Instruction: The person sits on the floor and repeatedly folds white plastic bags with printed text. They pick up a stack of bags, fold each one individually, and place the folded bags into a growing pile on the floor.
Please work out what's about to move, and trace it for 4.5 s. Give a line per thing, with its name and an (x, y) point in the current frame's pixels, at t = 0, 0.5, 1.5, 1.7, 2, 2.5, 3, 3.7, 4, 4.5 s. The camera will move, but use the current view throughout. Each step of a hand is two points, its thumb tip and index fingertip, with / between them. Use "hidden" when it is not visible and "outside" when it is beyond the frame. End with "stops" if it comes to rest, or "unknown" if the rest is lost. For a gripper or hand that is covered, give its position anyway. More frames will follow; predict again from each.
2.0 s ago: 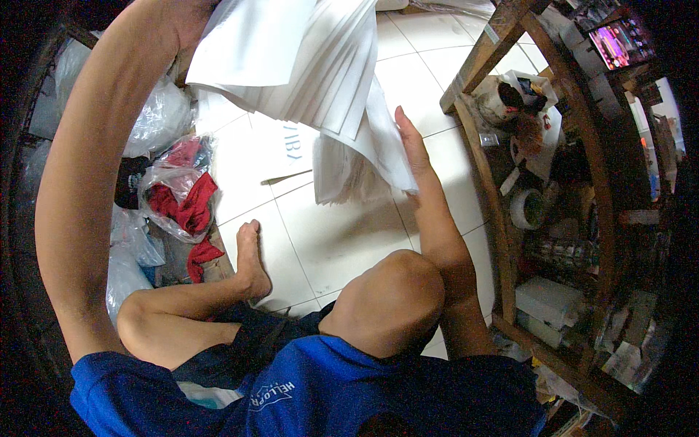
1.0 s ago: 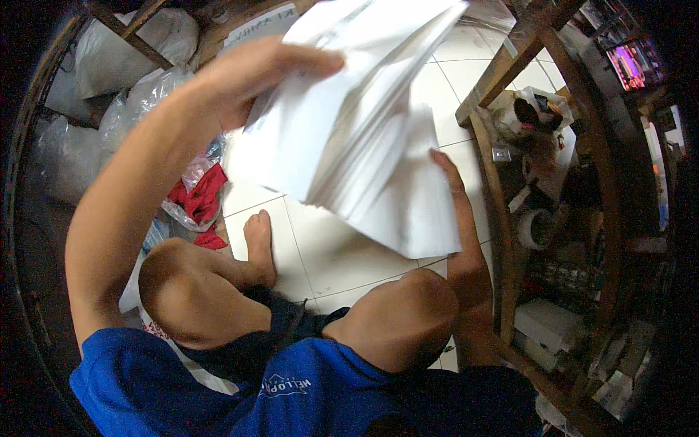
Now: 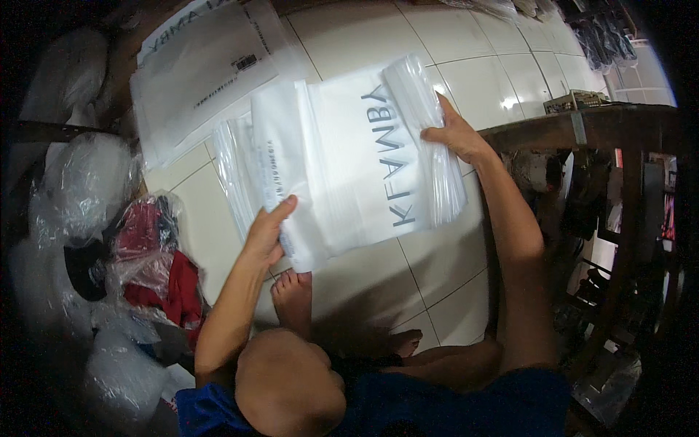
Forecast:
stack of white printed plastic bags: (352, 164) (344, 162) (328, 166) (326, 169) (325, 168) (328, 168) (328, 170) (309, 175) (308, 178) (279, 181)
left hand: (294, 197)/(299, 194) (309, 187)/(279, 167) (268, 192)/(250, 165) (263, 192)/(218, 184) (270, 196)/(220, 185) (268, 188)/(236, 181) (262, 193)/(231, 181) (265, 191)/(241, 180) (263, 194)/(243, 183) (272, 193)/(248, 189)
right hand: (424, 135)/(428, 94) (407, 144)/(430, 106) (410, 142)/(422, 107) (406, 142)/(419, 108) (397, 148)/(427, 109) (405, 139)/(418, 111) (405, 136)/(416, 102) (378, 147)/(395, 122) (364, 164)/(377, 153) (330, 177)/(339, 161)

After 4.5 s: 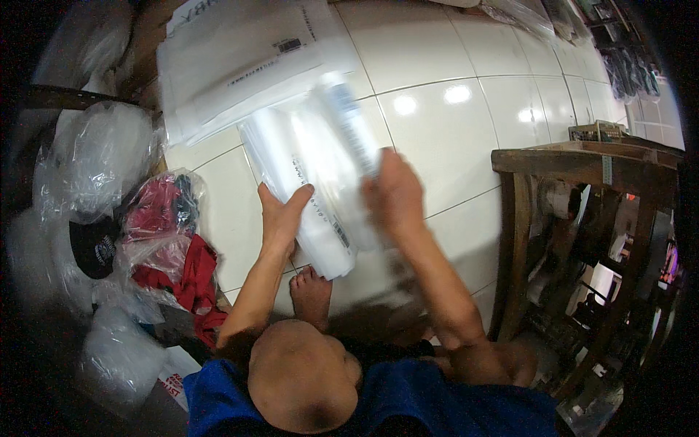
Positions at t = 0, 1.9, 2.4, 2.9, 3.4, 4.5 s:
stack of white printed plastic bags: (317, 175) (376, 160) hidden hidden hidden hidden
left hand: (309, 187)/(280, 178) (323, 233)/(314, 181) unknown
right hand: (370, 178)/(382, 163) (236, 259)/(224, 100) (232, 291)/(206, 145) (292, 228)/(304, 58) (239, 265)/(224, 29) (462, 283)/(558, 110)

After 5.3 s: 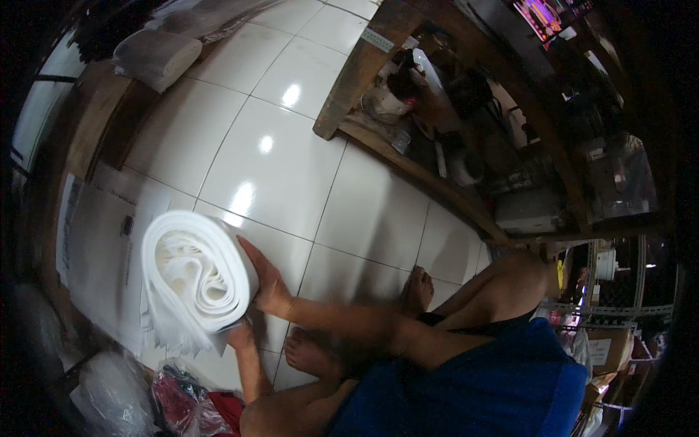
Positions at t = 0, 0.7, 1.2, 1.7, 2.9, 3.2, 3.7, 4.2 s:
stack of white printed plastic bags: (199, 280) (168, 279) (168, 277) (171, 274) (180, 257) (182, 252) (201, 239) (209, 244)
thin rubber band: hidden hidden hidden hidden (421, 135) (352, 177) (276, 206) (203, 244)
left hand: (235, 300)/(216, 291) (208, 294)/(189, 287) (199, 294)/(185, 285) (205, 293)/(191, 283) (211, 285)/(186, 269) (215, 279)/(192, 263) (220, 279)/(198, 260) (230, 270)/(213, 246)
right hand: (235, 288)/(242, 238) (375, 162)/(375, 153) (436, 118)/(436, 112) (424, 111)/(422, 109) (432, 135)/(435, 130) (362, 184)/(369, 178) (290, 225)/(260, 187) (265, 272)/(168, 232)

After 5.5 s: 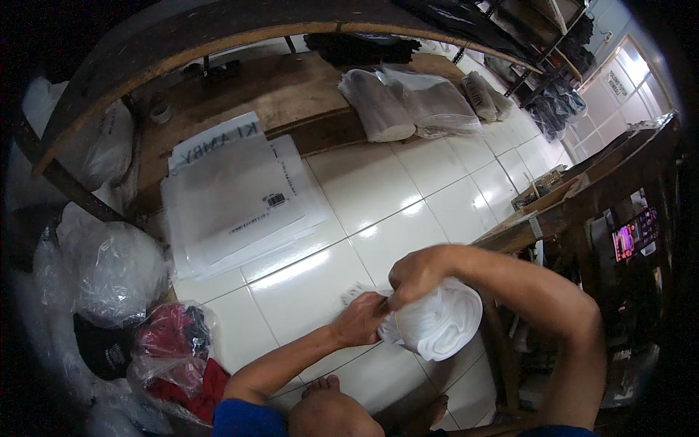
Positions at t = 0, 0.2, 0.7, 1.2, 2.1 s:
stack of white printed plastic bags: (426, 317) (428, 314) (434, 288) (424, 280) (337, 122)
thin rubber band: (390, 309) (396, 314) (397, 290) hidden hidden
left hand: (381, 325)/(395, 305) (389, 327)/(399, 293) (398, 319)/(389, 279) (392, 318)/(383, 281) (319, 106)/(316, 110)
right hand: (397, 310)/(400, 289) (422, 270)/(421, 277) (341, 348)/(357, 329) (399, 356)/(400, 337) (375, 276)/(391, 259)

